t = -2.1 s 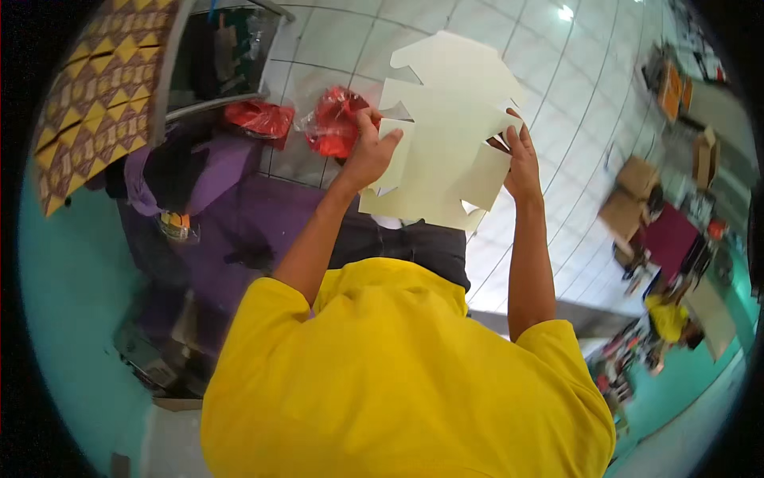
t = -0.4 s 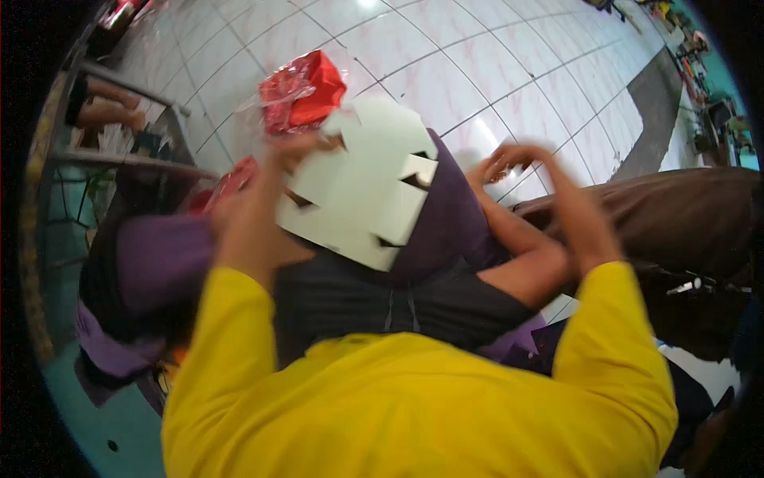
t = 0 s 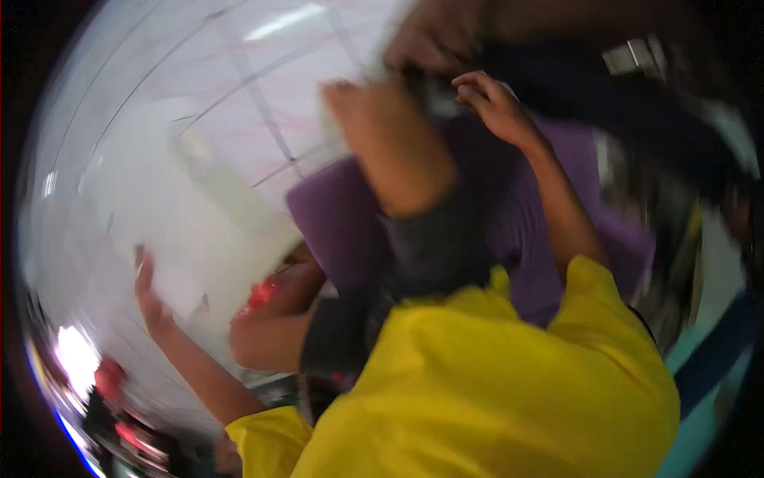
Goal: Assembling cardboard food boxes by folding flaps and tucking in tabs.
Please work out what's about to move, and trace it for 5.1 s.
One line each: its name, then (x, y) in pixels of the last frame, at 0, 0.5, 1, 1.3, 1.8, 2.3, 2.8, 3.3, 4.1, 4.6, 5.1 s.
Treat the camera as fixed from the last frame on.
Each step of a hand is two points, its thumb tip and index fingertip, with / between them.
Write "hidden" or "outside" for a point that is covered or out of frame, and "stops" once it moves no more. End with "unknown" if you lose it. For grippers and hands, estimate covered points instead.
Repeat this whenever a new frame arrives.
stack of flat cardboard box blanks: (185, 209) (190, 136) (182, 151) (184, 157) (265, 192) (327, 235) (318, 233) (316, 243) (301, 230) (337, 251) (318, 243)
black device with straps: hidden (494, 317) (507, 314) (526, 300) hidden hidden hidden hidden hidden hidden hidden
left hand: (140, 252)/(143, 237) (134, 146)/(146, 139) (136, 159)/(147, 148) (141, 166)/(154, 154) (200, 216)/(207, 201) (297, 269)/(294, 246) (280, 258)/(271, 240) (285, 260)/(277, 242) (287, 256)/(273, 238) (304, 284)/(290, 260) (275, 278)/(254, 263)
right hand: (459, 100)/(453, 99) (461, 310)/(499, 300) (488, 314)/(515, 309) (523, 297)/(540, 305) (533, 212)/(540, 206) (338, 176)/(335, 167) (379, 205)/(378, 183) (377, 278)/(374, 234) (372, 253)/(366, 236) (375, 208)/(366, 188) (329, 198)/(313, 180)

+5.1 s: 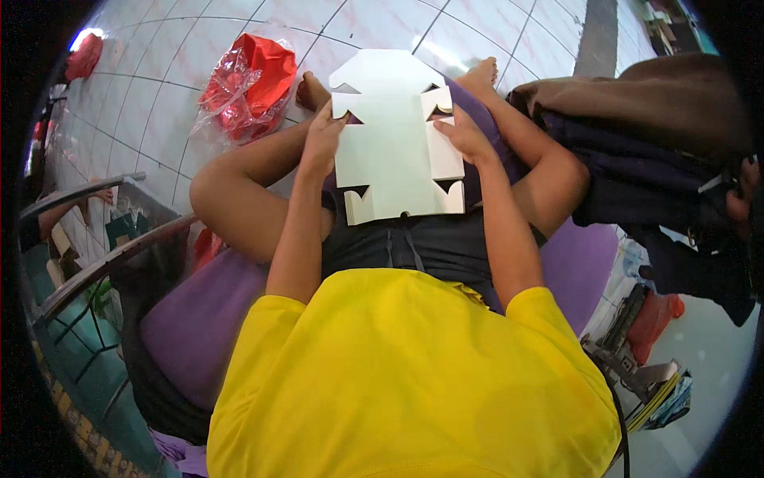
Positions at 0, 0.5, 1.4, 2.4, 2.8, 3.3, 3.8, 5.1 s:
stack of flat cardboard box blanks: (394, 137) (403, 143) (398, 146) (403, 149) (403, 155) (410, 144) (411, 140) (404, 136)
left hand: (348, 115)/(349, 93) (405, 119)/(391, 98) (382, 79)/(368, 76) (382, 78)/(377, 79) (407, 78)/(379, 66) (362, 139)/(351, 143) (366, 143)/(368, 140) (367, 150)/(371, 140)
right hand: (433, 124)/(433, 108) (438, 144)/(440, 130) (444, 102)/(464, 101) (444, 92)/(441, 95) (444, 94)/(436, 93) (449, 146)/(458, 148) (398, 217)/(399, 179) (418, 156)/(414, 133)

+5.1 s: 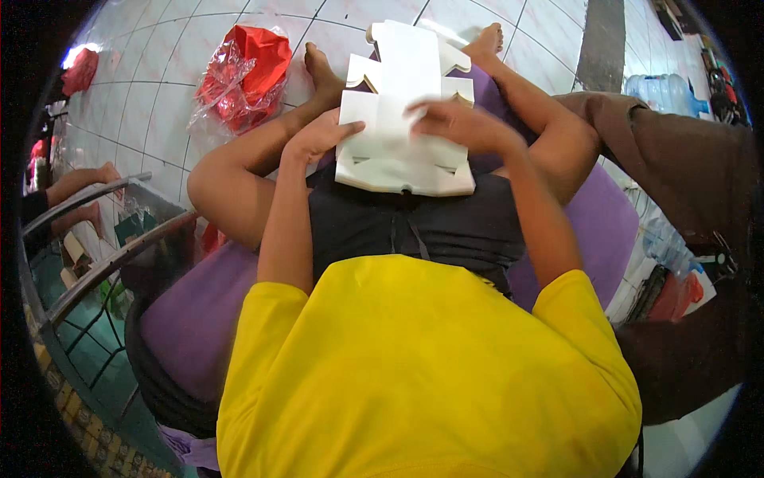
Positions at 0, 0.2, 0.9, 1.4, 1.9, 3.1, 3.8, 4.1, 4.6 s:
stack of flat cardboard box blanks: (406, 110) (421, 102) (409, 149) (400, 178) (399, 159) (392, 158) (389, 157) (385, 164) (405, 123)
left hand: (367, 125)/(372, 116) (369, 129)/(373, 119) (354, 128)/(365, 131) (352, 142)/(363, 141) (360, 130)/(366, 121) (395, 133)/(398, 133) (400, 139)/(399, 140) (393, 134)/(400, 137) (387, 115)/(366, 105)
right hand: (419, 128)/(415, 105) (464, 9)/(466, 7) (414, 104)/(420, 107) (378, 190)/(388, 137) (425, 122)/(412, 116) (407, 115)/(413, 106) (407, 118)/(400, 93) (403, 123)/(400, 105) (462, 44)/(470, 36)

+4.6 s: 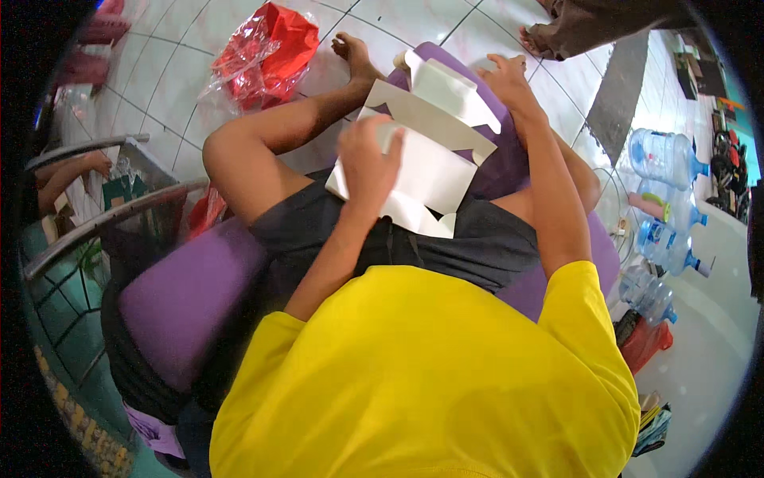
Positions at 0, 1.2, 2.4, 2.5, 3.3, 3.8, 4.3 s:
stack of flat cardboard box blanks: (418, 143) (605, 234) (575, 269) (570, 270) (585, 258) (569, 263) (569, 263)
single folding cardboard food box: hidden hidden hidden hidden hidden (509, 145) (389, 127)
left hand: (400, 132)/(381, 118) (530, 145)/(523, 131) (527, 269)/(535, 241) (527, 265)/(531, 241) (545, 248)/(532, 230) (456, 155)/(461, 154) (386, 101)/(345, 122)
right hand: (482, 73)/(491, 65) (587, 218)/(596, 207) (576, 293)/(578, 290) (573, 293)/(574, 291) (623, 287)/(634, 274) (573, 186)/(574, 162) (395, 132)/(406, 116)

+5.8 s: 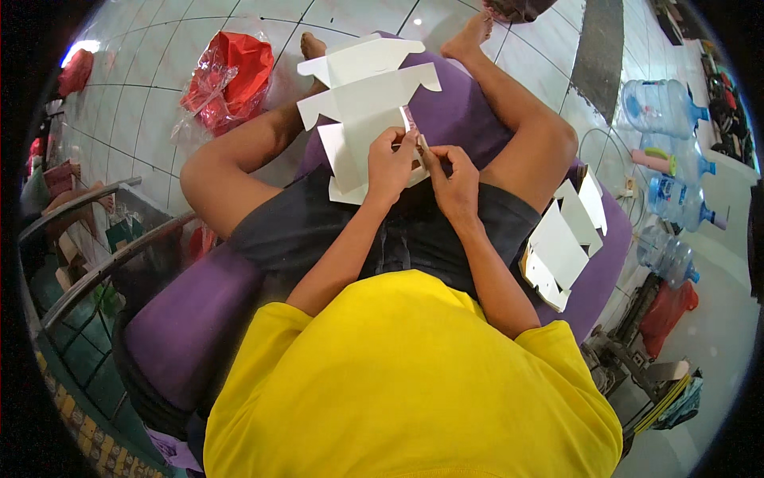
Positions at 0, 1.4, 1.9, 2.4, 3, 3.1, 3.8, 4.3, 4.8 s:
single folding cardboard food box: (370, 119) (399, 109) (403, 112) (406, 101) (416, 183) (409, 192) (406, 213) stops
left hand: (415, 132)/(416, 138) (434, 147)/(433, 136) (444, 158)/(441, 142) (448, 148)/(436, 138) (367, 200)/(367, 194) (378, 193)/(370, 172) (386, 159)/(389, 147) (397, 158)/(398, 156) (411, 159)/(406, 158)
right hand: (429, 156)/(432, 151) (437, 132)/(445, 116) (439, 137)/(443, 149) (505, 149)/(488, 146) (449, 96)/(447, 103) (430, 113)/(433, 115) (435, 191)/(430, 171) (437, 197)/(432, 189) (442, 178)/(445, 174)

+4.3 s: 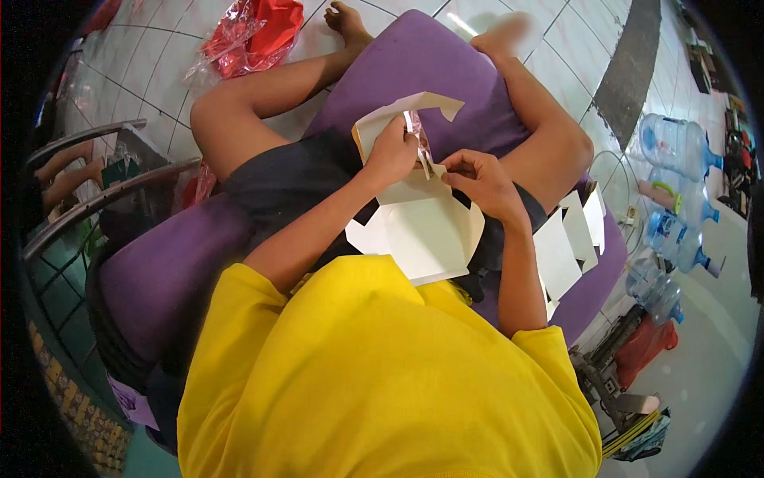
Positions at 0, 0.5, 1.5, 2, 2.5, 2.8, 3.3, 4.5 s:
single folding cardboard food box: (418, 194) (413, 193) (416, 195) (414, 185) (405, 179) (405, 184) (408, 183) (400, 191)
left hand: (410, 135)/(411, 133) (425, 138)/(419, 136) (438, 150)/(430, 139) (442, 152)/(436, 144) (421, 141)/(414, 129) (422, 145)/(421, 139) (426, 144)/(426, 135) (363, 142)/(350, 107)
right hand: (446, 180)/(441, 172) (454, 163)/(457, 159) (452, 162)/(456, 158) (451, 143)/(448, 141) (433, 108)/(437, 101) (427, 123)/(437, 117) (429, 127)/(439, 119) (427, 140)/(429, 119)

